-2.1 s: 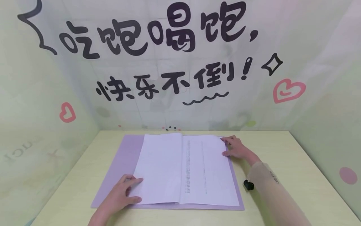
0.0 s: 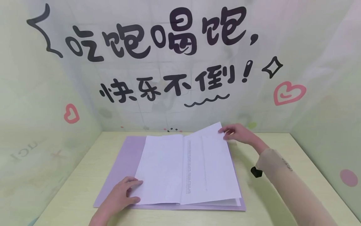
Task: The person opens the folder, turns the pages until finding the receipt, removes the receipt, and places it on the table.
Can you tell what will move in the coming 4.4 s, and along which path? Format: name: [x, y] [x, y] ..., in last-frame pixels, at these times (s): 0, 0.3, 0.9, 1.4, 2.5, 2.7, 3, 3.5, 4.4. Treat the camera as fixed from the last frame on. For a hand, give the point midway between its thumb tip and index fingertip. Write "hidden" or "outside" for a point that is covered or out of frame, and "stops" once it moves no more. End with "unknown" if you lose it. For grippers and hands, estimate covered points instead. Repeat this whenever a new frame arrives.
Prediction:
white printed page: [208, 165] [207, 163] [198, 159] [188, 160] [159, 166] [158, 167] [157, 169] stops
left hand: [137, 191] [136, 192] [136, 192] [134, 192] [132, 188] [132, 187] [131, 186] [131, 191] [135, 190]
right hand: [216, 135] [213, 132] [199, 120] [181, 118] [145, 135] [144, 140] [144, 147] [145, 152] [146, 158]

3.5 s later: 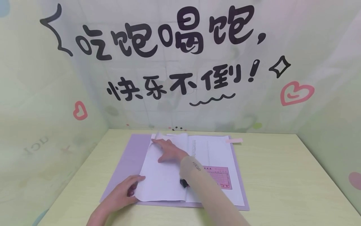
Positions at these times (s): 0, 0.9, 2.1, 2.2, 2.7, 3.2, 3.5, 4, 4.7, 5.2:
right hand: [150, 150] [151, 156] [185, 144] [190, 145] [214, 155] [220, 172] [221, 175] [221, 176] [221, 172] [228, 169]

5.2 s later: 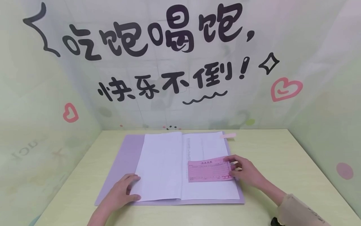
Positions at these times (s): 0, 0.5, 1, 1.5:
pink paper receipt: [210, 170] [225, 167] [242, 164] [253, 165]
right hand: [221, 166] [238, 164] [254, 162] [263, 162]

